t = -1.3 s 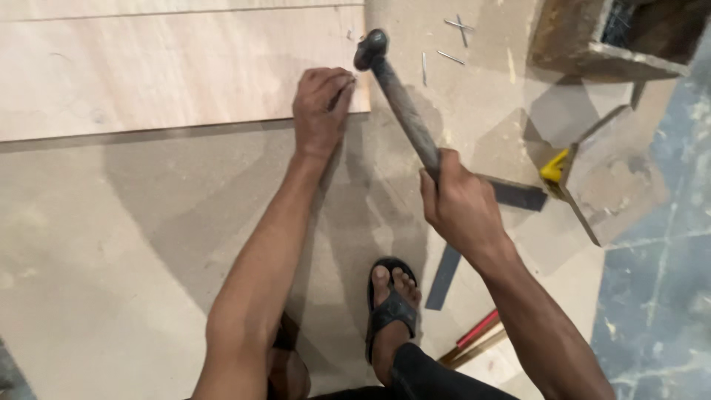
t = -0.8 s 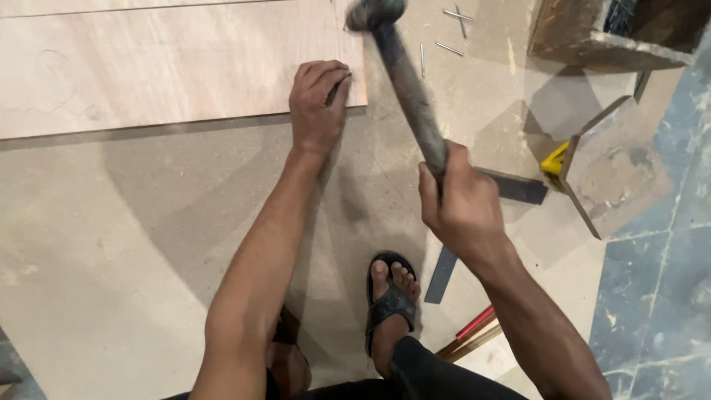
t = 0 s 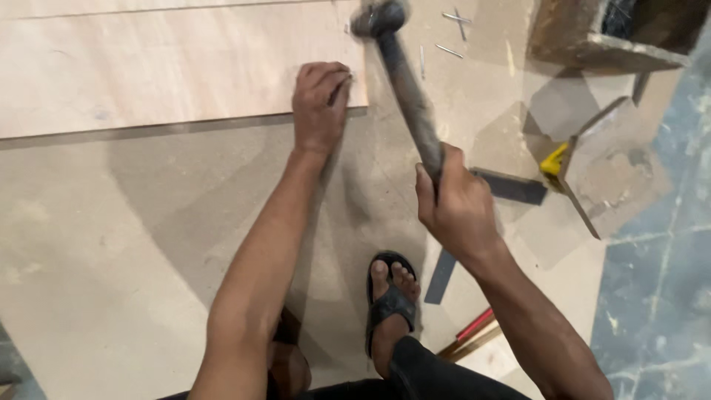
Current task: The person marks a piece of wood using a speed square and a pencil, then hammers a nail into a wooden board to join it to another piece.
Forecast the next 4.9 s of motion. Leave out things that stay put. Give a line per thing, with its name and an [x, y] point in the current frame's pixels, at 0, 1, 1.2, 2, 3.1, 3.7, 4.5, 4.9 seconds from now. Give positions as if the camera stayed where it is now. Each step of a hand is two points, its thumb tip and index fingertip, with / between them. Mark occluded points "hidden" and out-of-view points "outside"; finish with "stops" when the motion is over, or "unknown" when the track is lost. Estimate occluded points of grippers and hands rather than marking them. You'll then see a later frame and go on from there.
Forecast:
ball-peen hammer with wooden handle: [413, 106] [437, 114] [483, 130] [460, 120] [460, 120] [460, 120] [491, 78] [463, 94]
long plywood board: [183, 67] [183, 67] [183, 67] outside outside [34, 52] [76, 42] [78, 27]
thin steel nail: [349, 76] [348, 72] [343, 67] hidden hidden hidden hidden outside
left hand: [348, 82]/[347, 75] [346, 79]/[345, 70] [344, 70]/[344, 63] [22, 87]/outside outside [9, 65]/outside [267, 57]/[266, 31] [258, 40]/[256, 24]
right hand: [423, 174]/[440, 158] [431, 161]/[449, 150] [463, 171]/[489, 158] [254, 75]/outside [32, 21]/outside [114, 42]/[71, 22] [478, 80]/[504, 59] [410, 127]/[384, 83]

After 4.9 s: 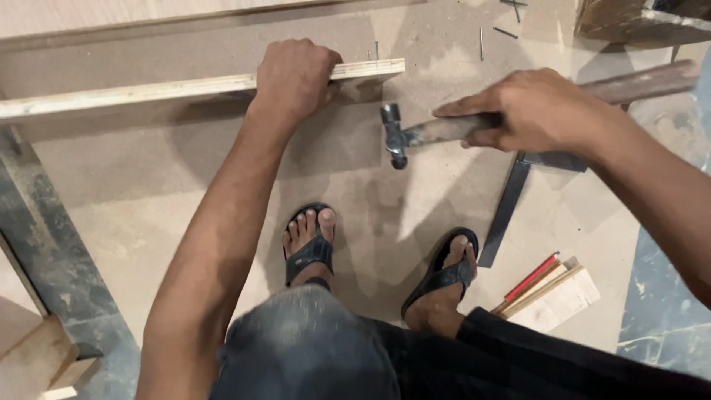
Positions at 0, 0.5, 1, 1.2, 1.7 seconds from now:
ball-peen hammer with wooden handle: [528, 111] [497, 134] [525, 79] [516, 116] [533, 98]
long plywood board: [200, 90] [189, 93] [196, 96] [195, 98] [197, 112]
right hand: [472, 144]/[445, 108] [441, 165]/[409, 145] [451, 138]/[421, 119] [455, 163]/[426, 150] [453, 141]/[437, 124]

